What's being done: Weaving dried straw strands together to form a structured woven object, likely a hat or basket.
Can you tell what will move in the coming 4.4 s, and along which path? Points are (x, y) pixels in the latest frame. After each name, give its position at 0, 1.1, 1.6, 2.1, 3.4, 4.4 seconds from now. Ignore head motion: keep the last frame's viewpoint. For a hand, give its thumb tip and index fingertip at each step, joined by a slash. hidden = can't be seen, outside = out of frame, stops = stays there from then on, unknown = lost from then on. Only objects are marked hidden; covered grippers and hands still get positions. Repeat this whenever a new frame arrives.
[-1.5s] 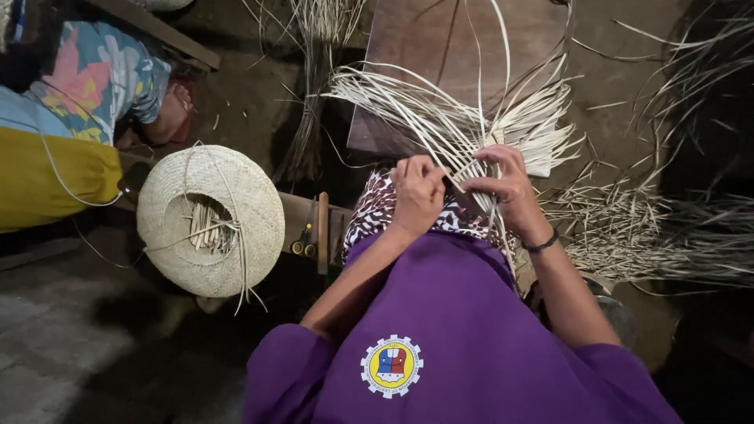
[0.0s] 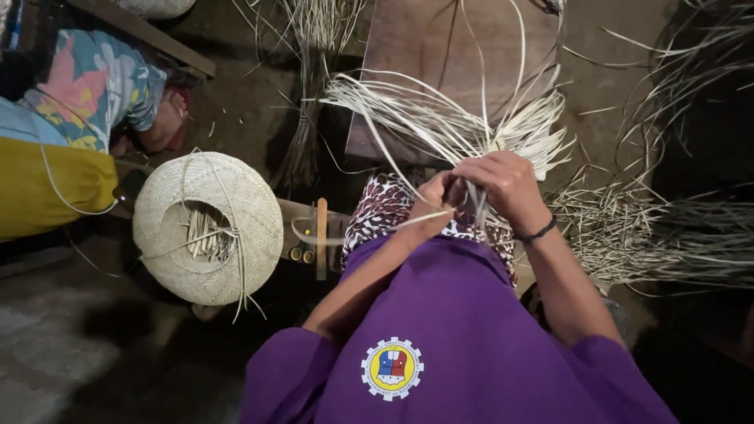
left hand: (461, 178)/(461, 174) (464, 188)/(465, 178) (453, 194)/(456, 188) (469, 194)/(473, 192) (461, 188)/(452, 188) (477, 175)/(471, 175)
right hand: (462, 174)/(457, 173) (465, 181)/(463, 173) (470, 173)/(461, 175) (473, 192)/(468, 186) (447, 217)/(461, 173) (458, 186)/(468, 180)

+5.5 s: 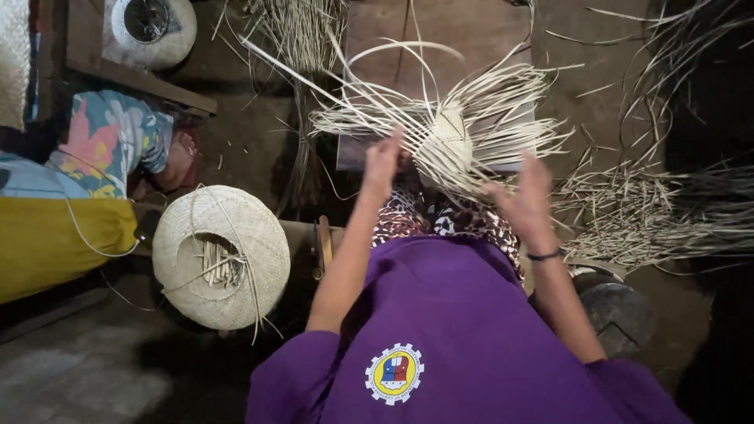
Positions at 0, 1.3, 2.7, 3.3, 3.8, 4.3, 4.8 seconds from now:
partly woven straw piece with loose strands: (451, 139) (475, 162) (478, 149) (473, 152) (472, 150) (468, 149) (466, 142)
left hand: (398, 126)/(399, 158) (452, 177)/(452, 179) (461, 175)/(456, 169) (450, 198)/(447, 198) (447, 181)/(447, 180) (446, 175)/(445, 172) (440, 172)/(446, 171)
right hand: (477, 185)/(515, 148) (479, 222)/(484, 220) (470, 152)/(473, 158) (505, 138)/(499, 141) (479, 179)/(488, 197) (466, 166)/(465, 182) (475, 155)/(458, 150)

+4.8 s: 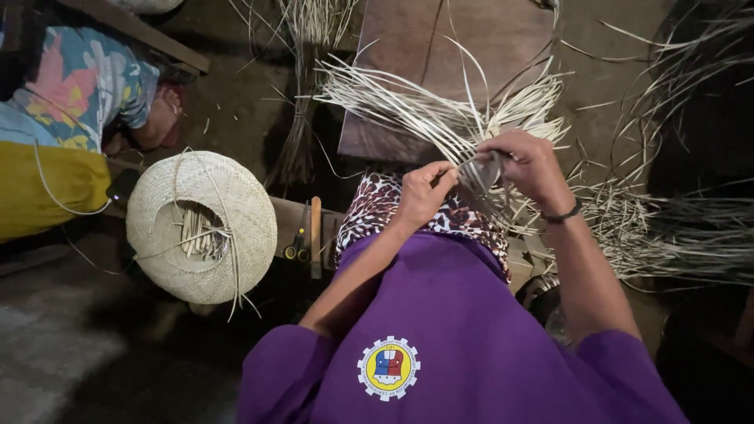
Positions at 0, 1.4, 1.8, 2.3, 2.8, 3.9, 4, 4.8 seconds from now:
left hand: (454, 169)/(459, 168) (437, 169)/(447, 173) (454, 171)/(452, 172) (460, 174)/(465, 175) (452, 178)/(452, 171) (451, 181)/(459, 178) (455, 185)/(458, 179) (459, 182)/(460, 173)
right hand: (492, 156)/(477, 149) (464, 182)/(466, 175) (463, 183)/(459, 180) (459, 180)/(460, 175) (457, 167)/(449, 162) (465, 177)/(457, 175) (475, 166)/(457, 165) (478, 174)/(466, 172)

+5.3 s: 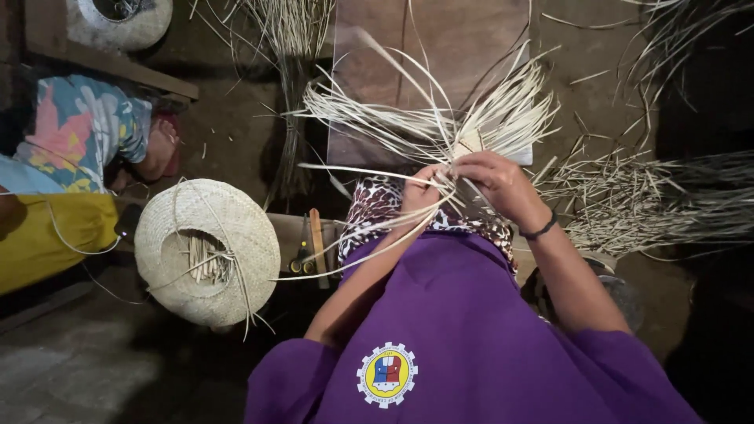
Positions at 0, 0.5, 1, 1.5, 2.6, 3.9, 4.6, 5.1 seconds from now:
left hand: (445, 171)/(453, 172) (450, 182)/(450, 173) (450, 173)/(454, 173) (444, 179)/(448, 174) (458, 178)/(455, 166) (387, 159)/(384, 156) (428, 158)/(431, 157) (414, 159)/(417, 155)
right hand: (466, 179)/(453, 177) (459, 174)/(456, 171) (462, 169)/(453, 168) (452, 169)/(451, 168) (446, 195)/(445, 186) (558, 216)/(554, 219) (443, 215)/(451, 184) (441, 224)/(444, 194)

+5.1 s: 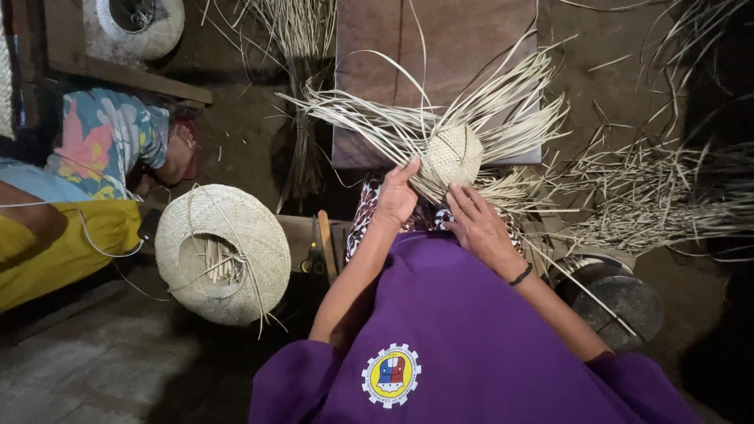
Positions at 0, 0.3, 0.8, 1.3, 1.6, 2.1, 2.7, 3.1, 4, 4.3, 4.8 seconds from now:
partly woven straw piece with loose strands: (455, 154) (456, 155) (471, 152) (472, 142) stops
single long straw strand: hidden hidden hidden hidden (399, 225) (491, 163) (472, 186) (470, 178) (494, 185) (516, 179) (545, 170)
left hand: (416, 160)/(419, 156) (419, 158)/(427, 159) (351, 192)/(353, 174) (379, 204)/(376, 202) (380, 225)/(380, 224) (408, 188)/(414, 183) (451, 197)/(455, 191) (454, 191)/(455, 183) (485, 196)/(484, 203) (487, 215)/(484, 221) (464, 227)/(463, 232)
right hand: (444, 226)/(445, 195) (457, 214)/(449, 199) (494, 190)/(492, 185) (484, 191)/(485, 186) (416, 237)/(409, 233) (594, 183)/(566, 181) (496, 167)/(492, 169) (486, 171)/(486, 163) (498, 173)/(495, 172) (536, 152)/(534, 152) (608, 126)/(609, 128)

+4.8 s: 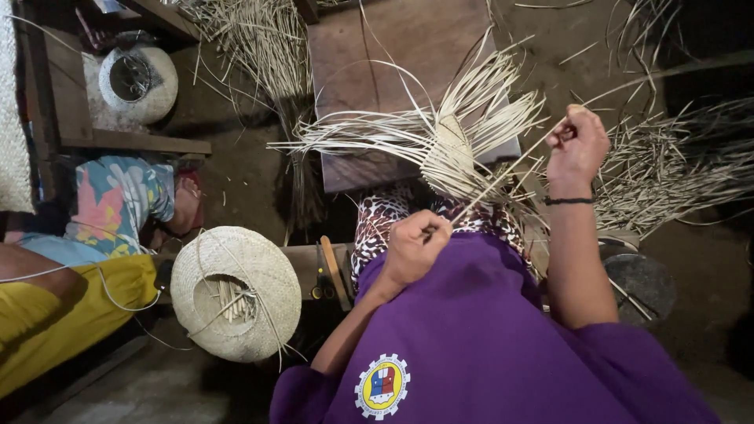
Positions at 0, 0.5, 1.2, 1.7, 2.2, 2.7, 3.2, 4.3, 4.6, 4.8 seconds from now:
single long straw strand: (518, 161) (474, 185) (471, 183) (471, 178) (471, 176) (485, 179) (424, 220) (413, 214) (422, 190) (446, 183)
left hand: (450, 227)/(450, 231) (450, 201)/(452, 203) (451, 201)/(457, 204) (454, 196)/(459, 202) (455, 195)/(462, 209) (455, 248)/(454, 264) (416, 213)/(423, 218) (406, 213)/(405, 225) (407, 219)/(401, 230) (403, 245)/(396, 259)
right hand: (572, 112)/(573, 113) (456, 190)/(452, 195) (453, 187)/(448, 188) (457, 182)/(454, 184) (459, 179)/(457, 180) (509, 120)/(507, 116) (437, 201)/(415, 195) (416, 209)/(405, 205) (432, 167)/(424, 168) (500, 116)/(495, 116)

